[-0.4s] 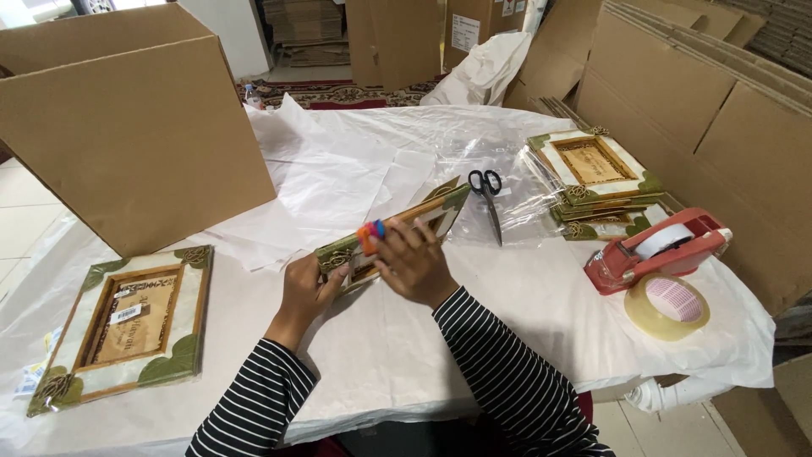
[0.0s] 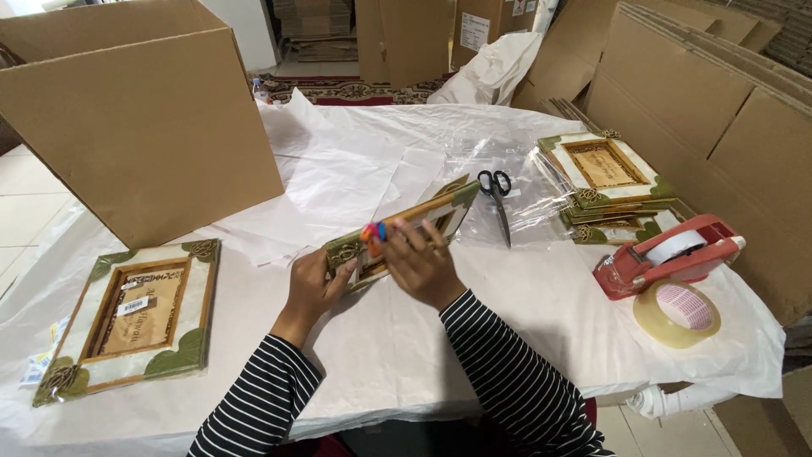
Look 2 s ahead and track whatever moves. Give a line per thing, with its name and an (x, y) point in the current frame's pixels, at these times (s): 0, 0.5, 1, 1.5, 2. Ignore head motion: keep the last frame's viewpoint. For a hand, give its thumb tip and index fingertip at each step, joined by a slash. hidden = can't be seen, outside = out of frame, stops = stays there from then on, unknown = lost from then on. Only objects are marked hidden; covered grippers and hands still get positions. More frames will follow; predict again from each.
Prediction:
small multicolored cloth: (374, 236) (407, 221) (393, 236) (417, 230) (371, 263)
right hand: (386, 254)/(374, 239) (408, 232)/(407, 222) (393, 243)/(393, 237) (417, 235)/(418, 232) (372, 277)/(371, 278)

